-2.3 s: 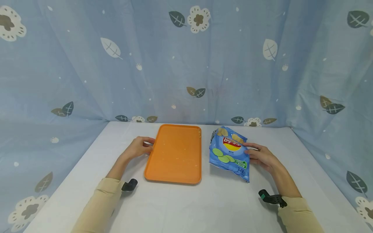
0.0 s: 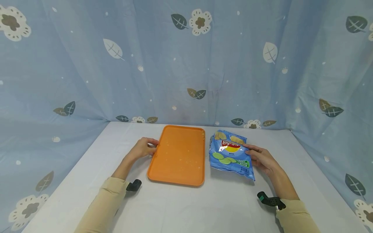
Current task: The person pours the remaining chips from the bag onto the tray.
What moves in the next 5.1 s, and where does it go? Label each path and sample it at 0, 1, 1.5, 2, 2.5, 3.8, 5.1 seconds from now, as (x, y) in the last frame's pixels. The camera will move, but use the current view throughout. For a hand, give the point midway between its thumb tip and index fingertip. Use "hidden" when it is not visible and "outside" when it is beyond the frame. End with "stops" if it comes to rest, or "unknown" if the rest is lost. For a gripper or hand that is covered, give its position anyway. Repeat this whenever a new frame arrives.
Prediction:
blue Lay's chip bag: (230, 154) (231, 153) (231, 151) (228, 149) (224, 148) (218, 148) (211, 149)
right hand: (244, 149) (245, 147) (245, 144) (242, 142) (238, 141) (231, 139) (224, 140)

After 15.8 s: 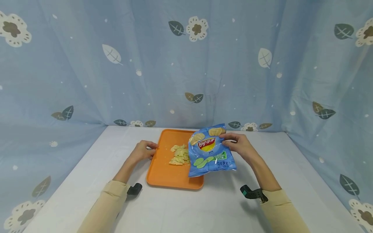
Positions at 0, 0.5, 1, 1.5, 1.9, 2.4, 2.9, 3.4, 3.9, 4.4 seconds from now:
blue Lay's chip bag: (209, 150) (210, 149) (211, 149) (214, 150) (218, 150) (221, 150) (225, 150) (227, 153) stops
right hand: (222, 139) (222, 140) (224, 140) (228, 140) (231, 141) (236, 142) (239, 143) (241, 146) stops

